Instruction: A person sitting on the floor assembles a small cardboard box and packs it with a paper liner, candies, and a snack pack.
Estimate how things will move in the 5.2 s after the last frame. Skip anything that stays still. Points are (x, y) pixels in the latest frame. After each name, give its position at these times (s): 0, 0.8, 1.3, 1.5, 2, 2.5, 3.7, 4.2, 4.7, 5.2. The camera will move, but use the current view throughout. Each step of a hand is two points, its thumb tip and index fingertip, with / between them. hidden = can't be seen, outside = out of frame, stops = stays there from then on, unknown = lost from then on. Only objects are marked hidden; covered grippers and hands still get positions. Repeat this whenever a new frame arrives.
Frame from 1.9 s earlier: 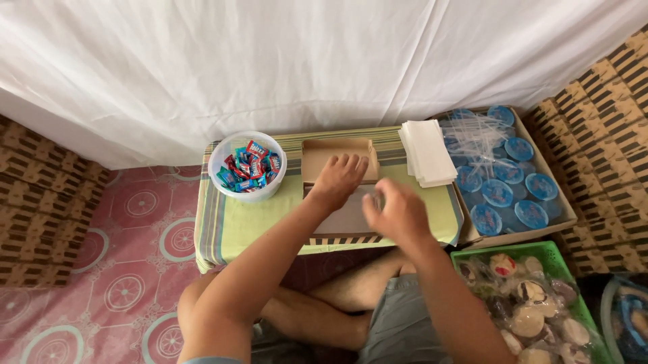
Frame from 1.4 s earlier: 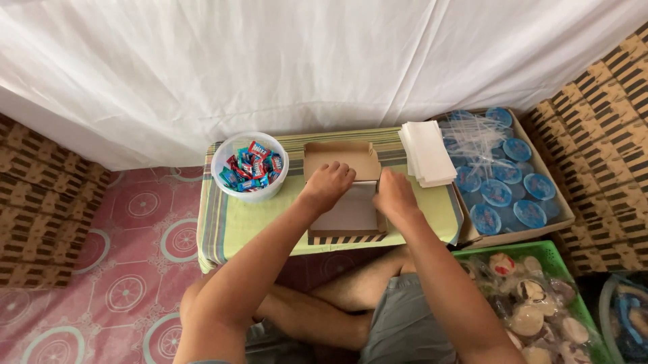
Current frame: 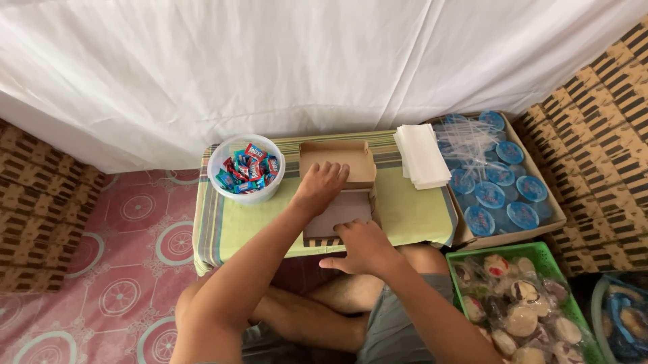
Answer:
water cup with blue lid: (480, 221) (480, 221) (480, 221) (480, 221) (480, 221) (484, 214) (514, 207) (365, 207) (317, 214) (322, 216)
left hand: (325, 189)/(342, 167) (320, 183)/(331, 166) (316, 188)/(323, 173) (315, 185)/(323, 171) (340, 224)/(333, 207) (313, 263)/(290, 229) (313, 262)/(297, 235) (327, 254)/(296, 211) (330, 249)/(297, 202) (333, 256)/(299, 203)
right hand: (319, 263)/(339, 230) (321, 214)/(346, 201) (326, 211)/(349, 195) (326, 214)/(349, 195) (333, 260)/(339, 236) (475, 218)/(501, 198) (536, 210)/(539, 196) (361, 190)/(369, 181) (311, 203)/(322, 205) (319, 215)/(334, 186)

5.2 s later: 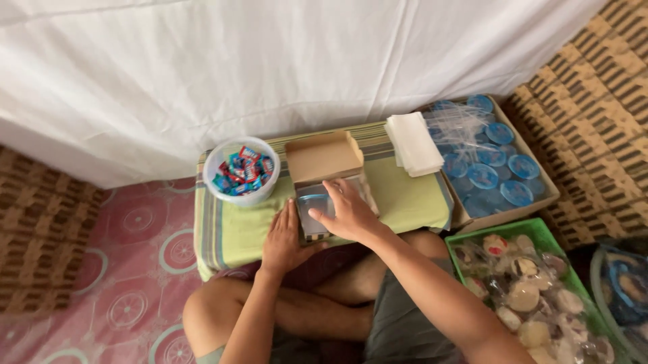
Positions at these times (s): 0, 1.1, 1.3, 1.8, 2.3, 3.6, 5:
clear wrapped straw: hidden hidden (470, 130) (322, 190) (310, 187) hidden hidden
Susu Vanila snack pack: hidden hidden hidden hidden hidden (585, 228) (355, 293)
left hand: (328, 251)/(291, 202) (324, 250)/(290, 202) (325, 252)/(290, 202) (322, 249)/(289, 200) (322, 247)/(290, 201) (302, 250)/(272, 211) (340, 284)/(345, 279)
right hand: (311, 212)/(324, 182) (485, 144)/(485, 143) (480, 127)/(476, 114) (343, 187)/(331, 184) (333, 184)/(316, 181) (574, 221)/(600, 215) (378, 293)/(374, 273)

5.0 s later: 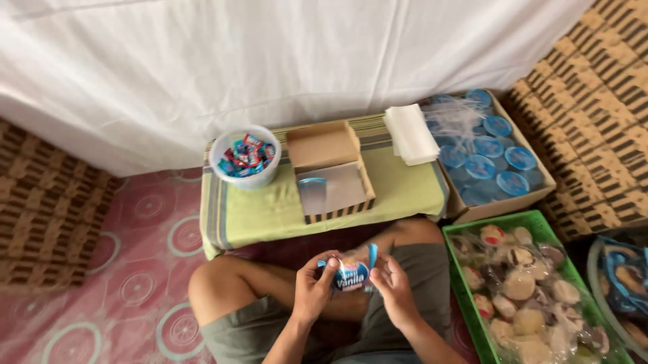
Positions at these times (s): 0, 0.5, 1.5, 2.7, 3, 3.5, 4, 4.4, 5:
Susu Vanila snack pack: (350, 272) (354, 269) (344, 253) (357, 259) (358, 258) (356, 266) (356, 276) (358, 276) (352, 278)
left hand: (335, 261)/(341, 258) (322, 256)/(329, 257) (306, 246)/(315, 248) (325, 269)/(331, 268) (327, 268)/(332, 265) (326, 259)/(331, 258) (325, 259)/(333, 263) (323, 265)/(329, 264) (316, 261)/(323, 264)
right hand: (373, 273)/(371, 254) (382, 252)/(371, 255) (380, 258)/(378, 246) (385, 259)/(380, 256) (387, 259)/(388, 260) (383, 261)/(386, 271) (387, 255)/(386, 264) (393, 253)/(387, 254) (385, 256)/(382, 250)

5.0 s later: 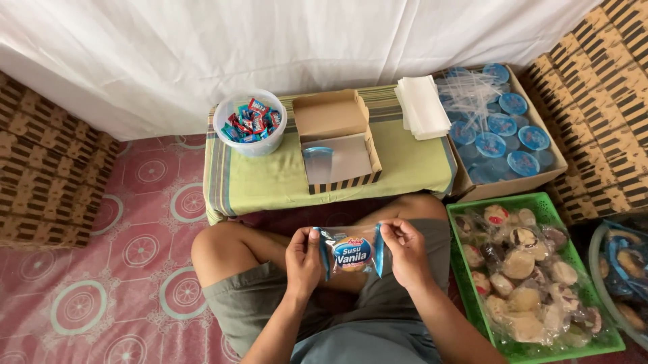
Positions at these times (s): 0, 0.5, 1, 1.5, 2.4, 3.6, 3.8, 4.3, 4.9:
Susu Vanila snack pack: (350, 252) (344, 237) (355, 231) (355, 228) (362, 186) (345, 161) (345, 163) (346, 164) (340, 165)
left hand: (315, 233)/(321, 237) (331, 246)/(341, 243) (331, 249)/(336, 248) (331, 248)/(321, 237) (332, 204)/(319, 200) (343, 181)/(337, 156) (337, 183)/(331, 158) (333, 185)/(320, 161) (326, 174)/(316, 159)
right hand: (384, 231)/(381, 225) (383, 230)/(372, 223) (382, 230)/(378, 231) (382, 230)/(377, 230) (395, 189)/(391, 197) (367, 169)/(376, 159) (359, 173)/(361, 141) (364, 173)/(358, 139) (350, 176)/(337, 161)

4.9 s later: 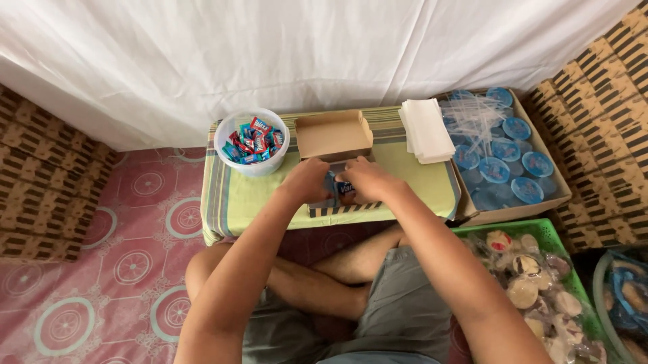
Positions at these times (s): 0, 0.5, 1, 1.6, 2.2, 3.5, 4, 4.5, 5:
Susu Vanila snack pack: (346, 187) (355, 189) (352, 189) (360, 185) stops
plastic-wrapped chocolate cupcake: hidden hidden hidden hidden hidden (512, 269) (390, 268) (369, 271) (363, 265)
left hand: (332, 195)/(322, 180) (349, 202)/(338, 186) (344, 203)/(333, 186) (306, 209)/(293, 192) (307, 236)/(286, 203) (304, 239)/(290, 211) (385, 274)/(389, 251) (346, 264)/(365, 243) (337, 258)/(353, 247)
right hand: (357, 200)/(344, 184) (380, 195)/(367, 165) (382, 195)/(364, 164) (439, 202)/(447, 194) (525, 290)/(574, 276) (516, 274)/(517, 271) (397, 290)/(403, 293) (404, 274)/(398, 271) (390, 288)/(398, 258)

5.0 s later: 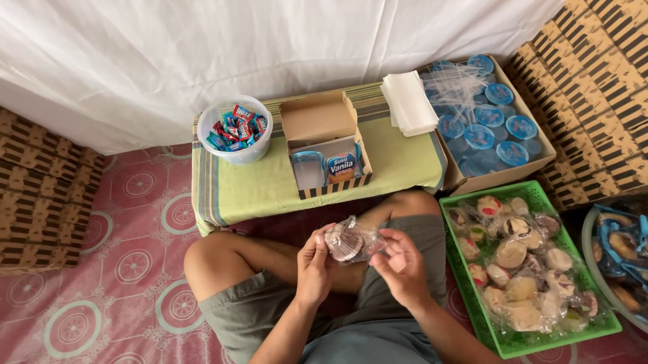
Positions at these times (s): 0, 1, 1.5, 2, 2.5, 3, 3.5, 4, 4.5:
plastic-wrapped chocolate cupcake: (347, 243) (347, 248) (345, 250) (355, 249) (358, 251) (355, 253) (354, 249) (358, 255) (365, 261)
left hand: (321, 238)/(336, 226) (326, 236)/(329, 234) (324, 240)/(325, 238) (350, 249)/(349, 241) (349, 249)/(350, 241) (357, 261)/(351, 243) (357, 258)/(356, 235) (337, 247)/(346, 235) (334, 264)/(348, 250)
right hand: (374, 262)/(380, 233) (372, 247)/(370, 245) (373, 245)/(371, 239) (363, 245)/(368, 241) (363, 246)/(371, 241) (364, 248)/(365, 243) (364, 251)/(370, 240) (366, 255)/(380, 247) (373, 260)/(381, 253)

